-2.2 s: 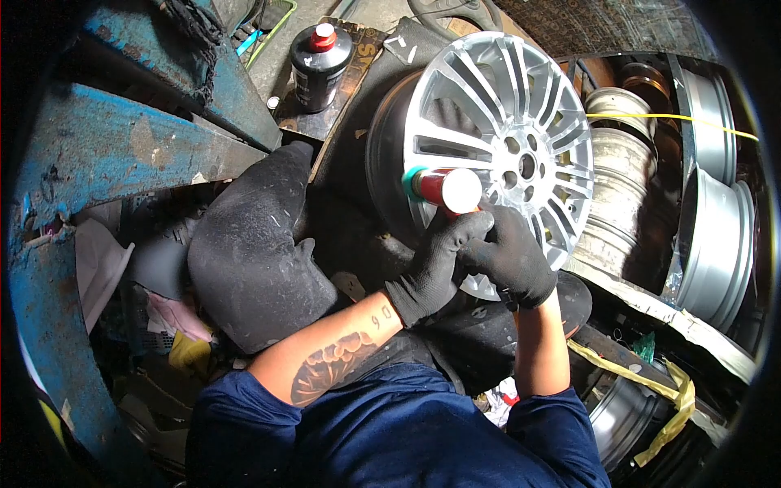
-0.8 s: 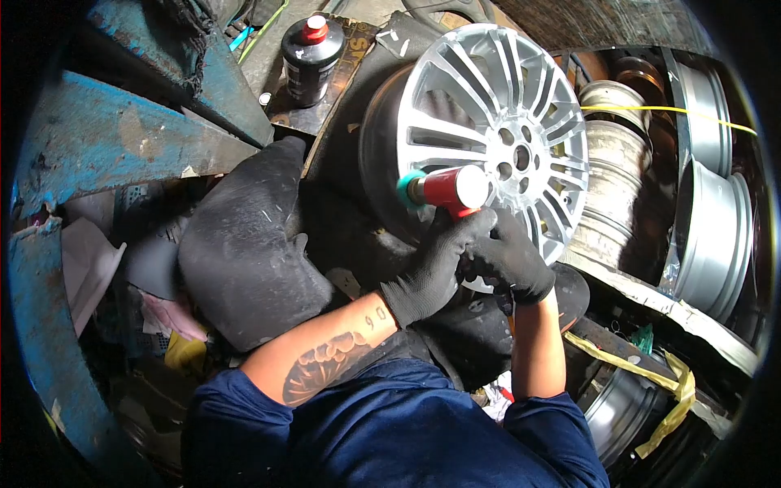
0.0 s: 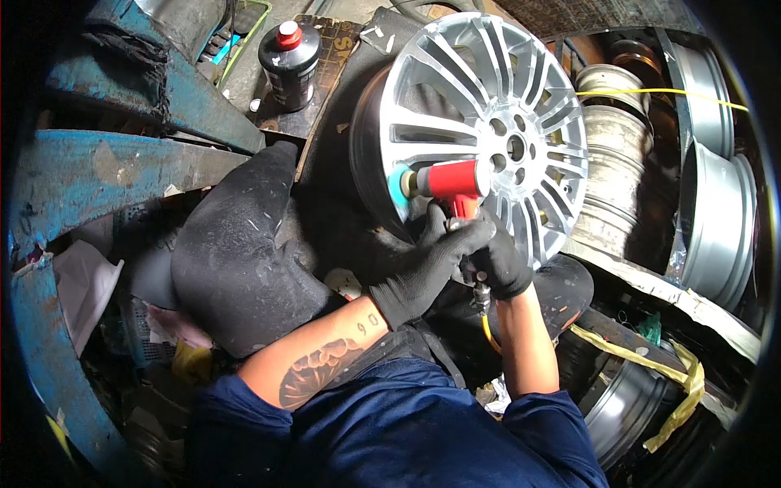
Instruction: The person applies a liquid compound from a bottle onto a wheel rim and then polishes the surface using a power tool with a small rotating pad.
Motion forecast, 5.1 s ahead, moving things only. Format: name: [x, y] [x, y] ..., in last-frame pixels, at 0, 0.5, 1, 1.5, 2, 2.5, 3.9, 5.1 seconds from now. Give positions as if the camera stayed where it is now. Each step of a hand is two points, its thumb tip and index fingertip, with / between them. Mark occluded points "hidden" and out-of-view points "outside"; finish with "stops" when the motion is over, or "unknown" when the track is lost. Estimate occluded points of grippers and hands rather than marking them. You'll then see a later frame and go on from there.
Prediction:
red air polisher with teal pad: [451, 181] [449, 182] [450, 208] [432, 208] [429, 203] [420, 181] [428, 196] [424, 193]
left hand: [485, 226]/[483, 216] [492, 242]/[471, 217] [487, 270]/[469, 233] [452, 281]/[469, 261] [459, 284]/[459, 290] [450, 262]/[451, 255] [452, 277]/[443, 282] [445, 268]/[448, 262]
right hand: [459, 224]/[451, 235] [455, 222]/[446, 230] [453, 250]/[439, 231] [437, 252]/[444, 226] [432, 251]/[440, 221] [426, 231]/[436, 193] [422, 244]/[436, 209] [422, 243]/[435, 211]

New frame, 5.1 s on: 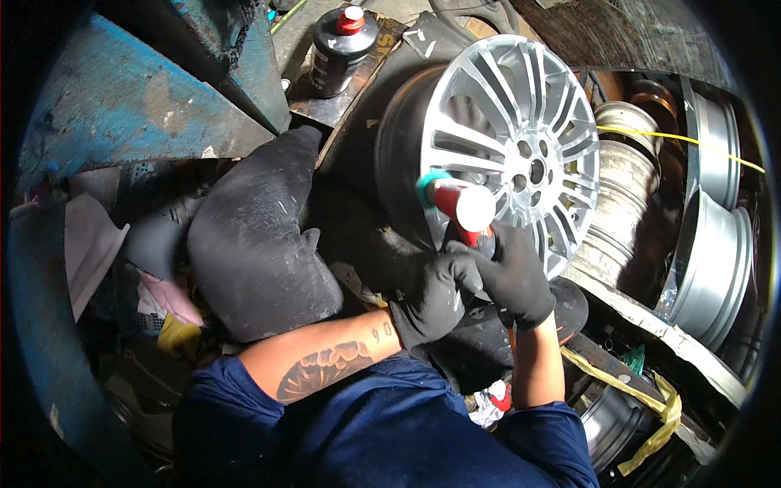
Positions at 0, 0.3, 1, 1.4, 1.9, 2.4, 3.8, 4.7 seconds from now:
red air polisher with teal pad: [460, 203] [474, 256] [459, 179] [465, 223] [498, 266] [489, 263] [464, 229] [460, 183]
left hand: [469, 276]/[474, 271] [477, 327]/[470, 336] [466, 258]/[467, 253] [475, 303]/[474, 300] [482, 315]/[499, 309] [502, 309]/[509, 302] [498, 262]/[487, 235] [500, 211]/[486, 186]
right hand: [453, 249]/[466, 221] [464, 297]/[476, 268] [451, 225]/[465, 202] [457, 266]/[471, 250] [468, 307]/[492, 280] [484, 304]/[511, 249] [465, 283]/[481, 215] [467, 242]/[479, 170]

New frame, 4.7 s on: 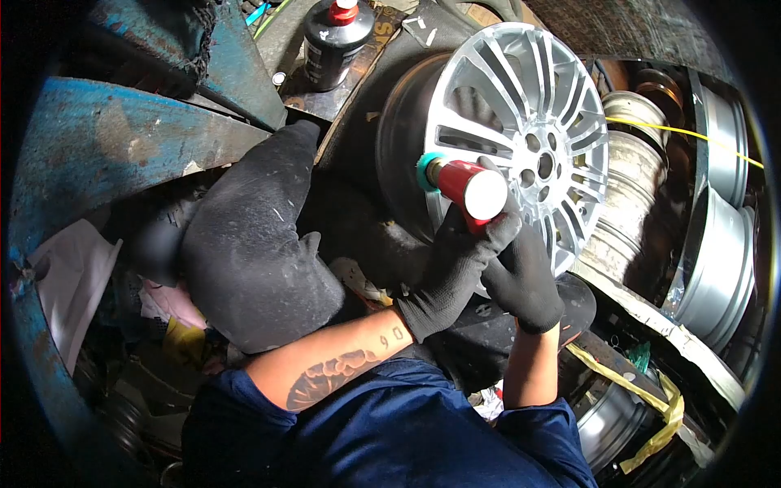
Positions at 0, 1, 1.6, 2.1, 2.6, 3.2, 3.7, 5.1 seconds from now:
red air polisher with teal pad: [467, 185] [465, 204] [471, 205] [470, 220] [469, 227] [474, 227] [471, 173] [471, 232]
left hand: [510, 217]/[494, 188] [510, 235]/[497, 207] [513, 240]/[506, 220] [515, 249]/[505, 225] [507, 252]/[500, 227] [511, 256]/[506, 232] [510, 204]/[503, 181] [509, 261]/[498, 232]
right hand: [474, 248]/[487, 171] [476, 270]/[488, 187] [480, 267]/[492, 188] [478, 279]/[492, 201] [471, 282]/[492, 207] [472, 279]/[500, 205] [469, 236]/[495, 162] [471, 282]/[493, 214]

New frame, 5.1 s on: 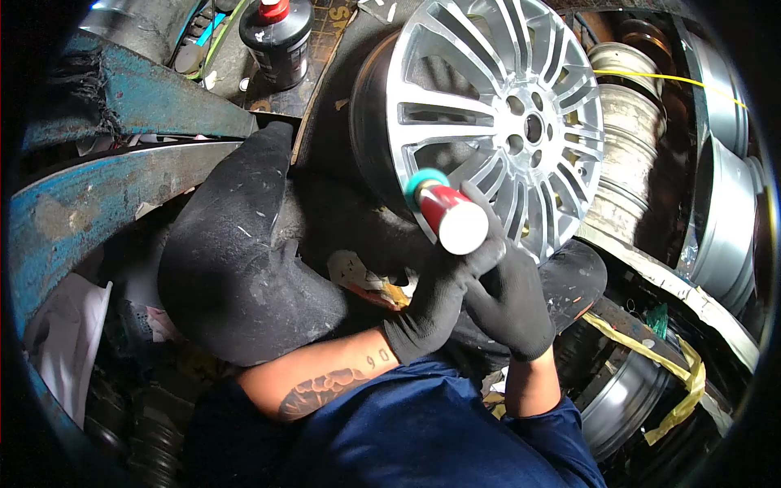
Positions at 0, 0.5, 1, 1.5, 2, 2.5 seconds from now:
red air polisher with teal pad: [450, 216] [445, 216] [448, 209] [461, 246] [452, 232] [448, 223]
left hand: [495, 244]/[484, 210] [490, 244]/[480, 212] [493, 238]/[484, 207] [499, 275]/[492, 252] [490, 263]/[485, 238] [488, 252]/[485, 224]
right hand: [457, 272]/[472, 193] [457, 271]/[468, 191] [457, 264]/[472, 186] [470, 299]/[483, 226] [461, 284]/[475, 209] [458, 276]/[473, 200]

